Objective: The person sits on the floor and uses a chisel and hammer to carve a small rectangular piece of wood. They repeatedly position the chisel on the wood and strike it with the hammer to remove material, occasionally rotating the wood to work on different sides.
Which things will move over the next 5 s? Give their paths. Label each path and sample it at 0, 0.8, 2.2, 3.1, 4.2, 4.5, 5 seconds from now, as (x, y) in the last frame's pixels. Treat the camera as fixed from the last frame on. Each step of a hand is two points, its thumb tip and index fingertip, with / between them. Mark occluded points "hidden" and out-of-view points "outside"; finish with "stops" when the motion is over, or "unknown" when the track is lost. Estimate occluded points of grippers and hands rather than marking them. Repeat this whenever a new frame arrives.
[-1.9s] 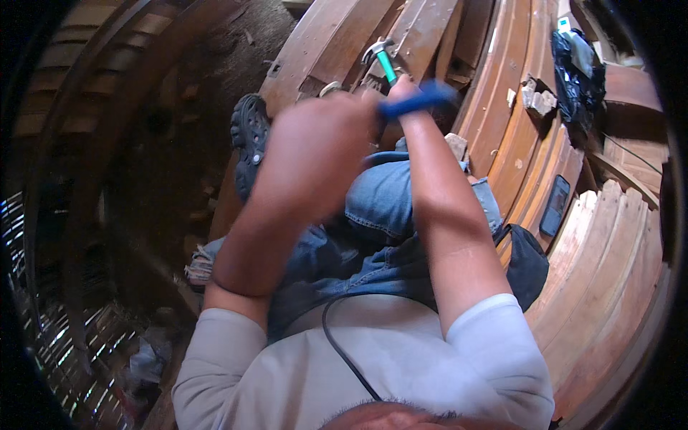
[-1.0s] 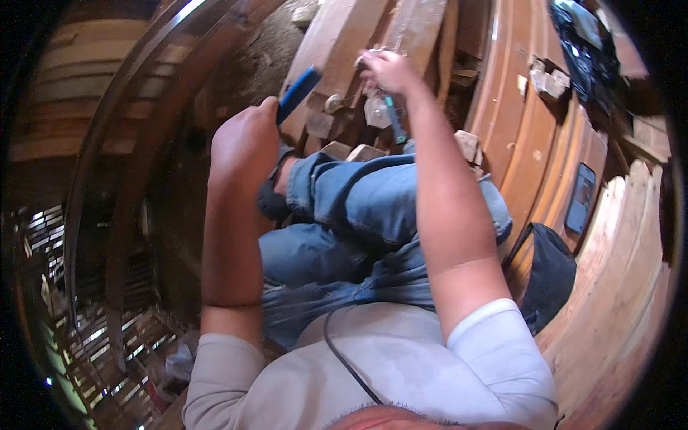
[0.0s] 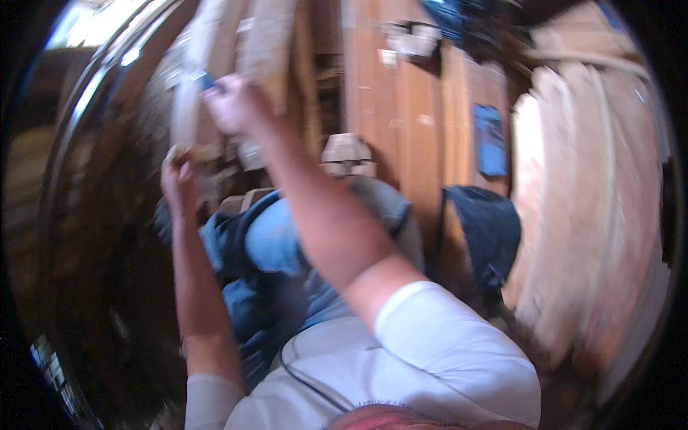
blue-handled chisel: (206, 83) (173, 214) (183, 251) (191, 137) (174, 227) (178, 223) (191, 161)
small rectangular piece of pale wood: (187, 157) (178, 253) (149, 255) (147, 259) (182, 244) (163, 241) (170, 219)
left hand: (190, 151)/(187, 146) (171, 249)/(176, 236) (131, 252)/(144, 234) (131, 258)/(144, 237) (158, 235)/(180, 226) (147, 245)/(158, 227) (181, 230)/(166, 220)
right hand: (209, 94)/(220, 90) (176, 243)/(183, 236) (189, 259)/(188, 254) (194, 159)/(206, 158) (178, 241)/(178, 229) (182, 260)/(193, 231) (191, 188)/(196, 176)

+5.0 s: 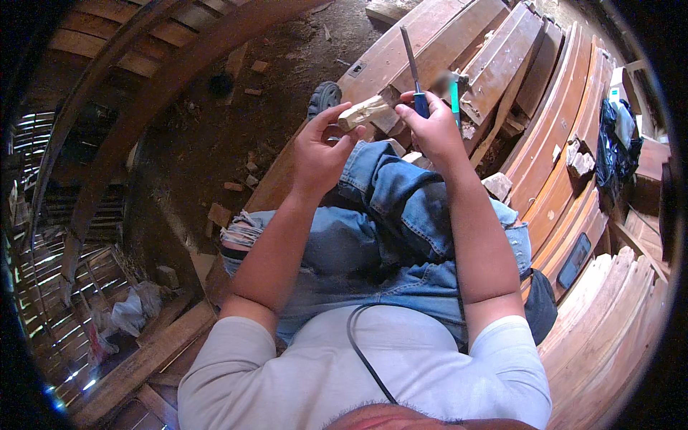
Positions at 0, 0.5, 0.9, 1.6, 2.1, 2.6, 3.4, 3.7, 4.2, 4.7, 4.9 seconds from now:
blue-handled chisel: (417, 90) (394, 124) (389, 124) (397, 109) (355, 152) (343, 163) (337, 163) (334, 167) (330, 176) (334, 177) (330, 168)
small rectangular piece of pale wood: (363, 112) (335, 103) (325, 95) (359, 141) (291, 115) (281, 110) (278, 110) (270, 110) (269, 107) (266, 108) (261, 111)
left hand: (364, 130)/(351, 108) (346, 114)/(328, 98) (324, 111)/(311, 98) (340, 118)/(371, 135) (266, 104)/(297, 103) (256, 103)/(289, 100) (252, 104)/(285, 101) (246, 105)/(281, 102) (244, 106)/(280, 100) (241, 108)/(277, 99) (235, 111)/(271, 99)
right hand: (398, 108)/(404, 103) (393, 130)/(390, 131) (385, 130)/(385, 129) (378, 124)/(385, 117) (359, 158)/(348, 159) (345, 169)/(332, 171) (342, 168)/(332, 153) (338, 172)/(323, 166) (334, 173)/(314, 173) (340, 168)/(314, 173) (334, 173)/(319, 166)

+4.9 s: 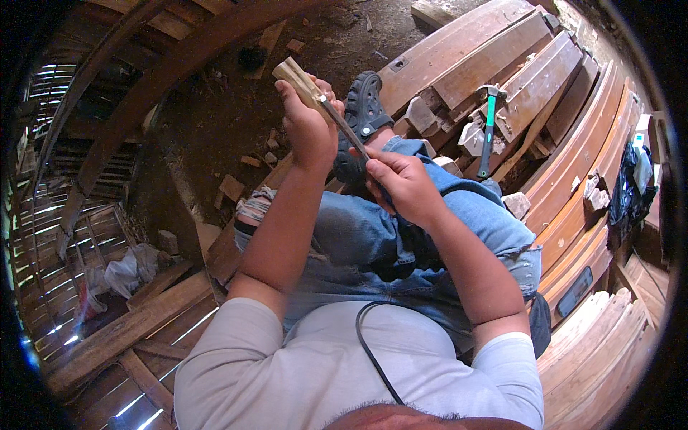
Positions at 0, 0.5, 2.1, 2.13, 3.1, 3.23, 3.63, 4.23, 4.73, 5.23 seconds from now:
blue-handled chisel: (365, 158) (369, 164) (364, 145) (363, 151) (330, 166) (364, 167) (373, 186) (369, 174) (377, 186) (374, 171)
small rectangular piece of pale wood: (302, 87) (309, 86) (311, 84) (305, 87) (264, 83) (297, 99) (308, 103) (298, 105) (312, 103) (307, 103)
left hand: (275, 82)/(314, 77) (284, 83)/(322, 81) (281, 82)/(318, 81) (276, 86)/(312, 82) (238, 90)/(271, 82) (262, 97)/(302, 89) (277, 102)/(318, 96) (268, 106)/(311, 97) (281, 99)/(324, 95) (277, 101)/(317, 93)
right hand: (370, 164)/(353, 153) (374, 161)/(352, 159) (375, 161)/(369, 152) (371, 163)/(364, 152) (343, 162)/(315, 164) (365, 176)/(344, 170) (381, 179)/(354, 185) (374, 180)/(360, 171) (387, 177)/(355, 185) (379, 176)/(363, 168)

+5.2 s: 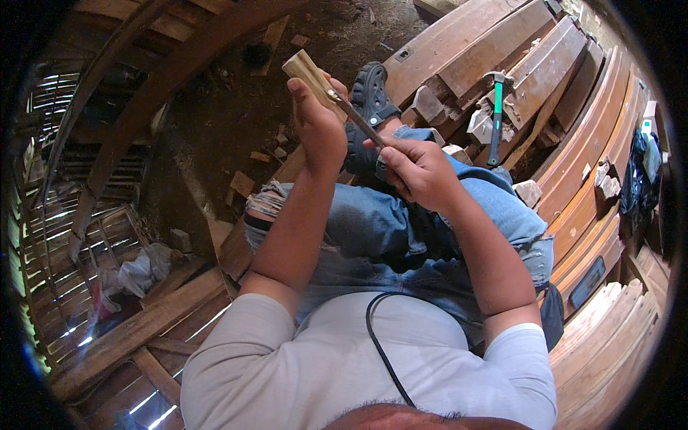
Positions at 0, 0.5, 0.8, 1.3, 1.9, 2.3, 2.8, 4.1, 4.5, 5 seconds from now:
blue-handled chisel: (381, 145) (388, 159) (379, 145) (388, 160) (383, 158) (387, 161) (389, 161) (393, 146) (390, 148) (388, 152)
left hand: (284, 81)/(323, 74) (287, 79)/(331, 73) (281, 86)/(322, 75) (286, 81)/(332, 74) (297, 74)/(335, 74) (287, 80)/(334, 73) (299, 78)/(337, 76) (290, 78)/(337, 77) (295, 76)/(340, 77) (296, 76)/(338, 76)
right hand: (385, 150)/(370, 143) (395, 149)/(365, 157) (383, 151)/(370, 141) (394, 151)/(365, 158) (390, 149)/(361, 155) (391, 152)/(363, 155) (395, 149)/(362, 156) (393, 151)/(383, 164) (394, 146)/(378, 171) (392, 148)/(377, 177)

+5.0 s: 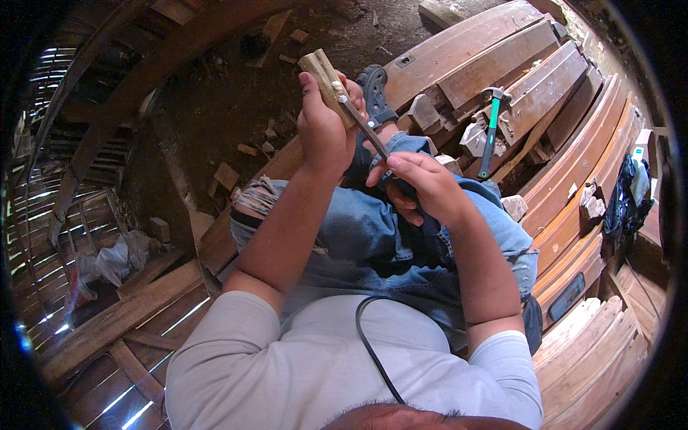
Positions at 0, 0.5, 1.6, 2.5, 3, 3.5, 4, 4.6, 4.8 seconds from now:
blue-handled chisel: (387, 159) (384, 151) (386, 148) (392, 135) (397, 138) (370, 144) (379, 156) (403, 133) (417, 128)
small rectangular piece of pale wood: (328, 86) (337, 81) (332, 81) (340, 77) (339, 84) (336, 82) (353, 91) (339, 78) (345, 78)
left hand: (300, 73)/(343, 78) (315, 70)/(351, 80) (311, 76)/(351, 82) (331, 71)/(348, 83) (329, 80)/(347, 90) (326, 77)/(342, 86) (345, 82)/(360, 95) (362, 88)/(353, 83) (368, 97)/(358, 83)
right hand: (392, 156)/(373, 183) (387, 150)/(382, 170) (387, 157)/(389, 153) (397, 143)/(395, 148) (395, 144)/(400, 148) (368, 150)/(366, 157) (369, 187)/(373, 140) (405, 141)/(407, 137) (420, 137)/(425, 136)

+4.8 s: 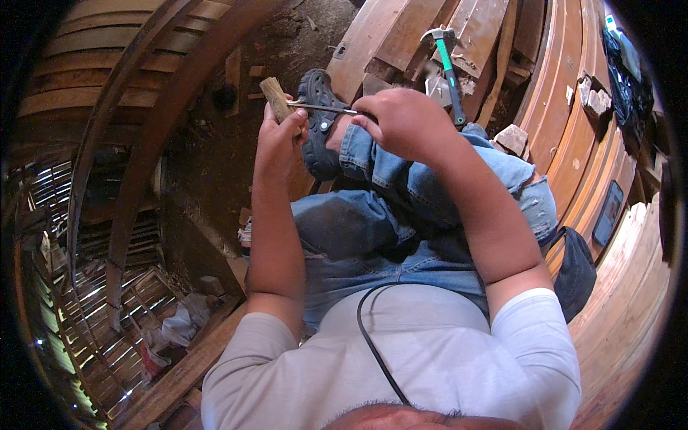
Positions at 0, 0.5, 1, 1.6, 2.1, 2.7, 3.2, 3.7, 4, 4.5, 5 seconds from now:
blue-handled chisel: (354, 112) (360, 113) (342, 123) (353, 126) (338, 137) (321, 145) (330, 139) (316, 144) (328, 141) (325, 153) (352, 113)
small rectangular piece of pale wood: (276, 101) (257, 109) (267, 108) (279, 107) (259, 123) (252, 124) (256, 124) (253, 125) (258, 124) (261, 114) (304, 97)
left hand: (302, 107)/(292, 99) (252, 104)/(266, 96) (252, 107)/(272, 94) (270, 103)/(288, 97) (223, 119)/(255, 105) (218, 122)/(251, 110) (221, 120)/(257, 110) (220, 121)/(253, 112) (221, 123)/(253, 110) (232, 107)/(263, 100) (295, 94)/(312, 92)
right hand: (358, 119)/(368, 115) (364, 127)/(370, 110) (348, 129)/(352, 124) (352, 134)/(350, 131) (344, 150)/(340, 137) (333, 158)/(324, 145) (339, 152)/(329, 140) (329, 157)/(323, 143) (337, 151)/(328, 137) (322, 162)/(316, 143) (368, 90)/(338, 112)

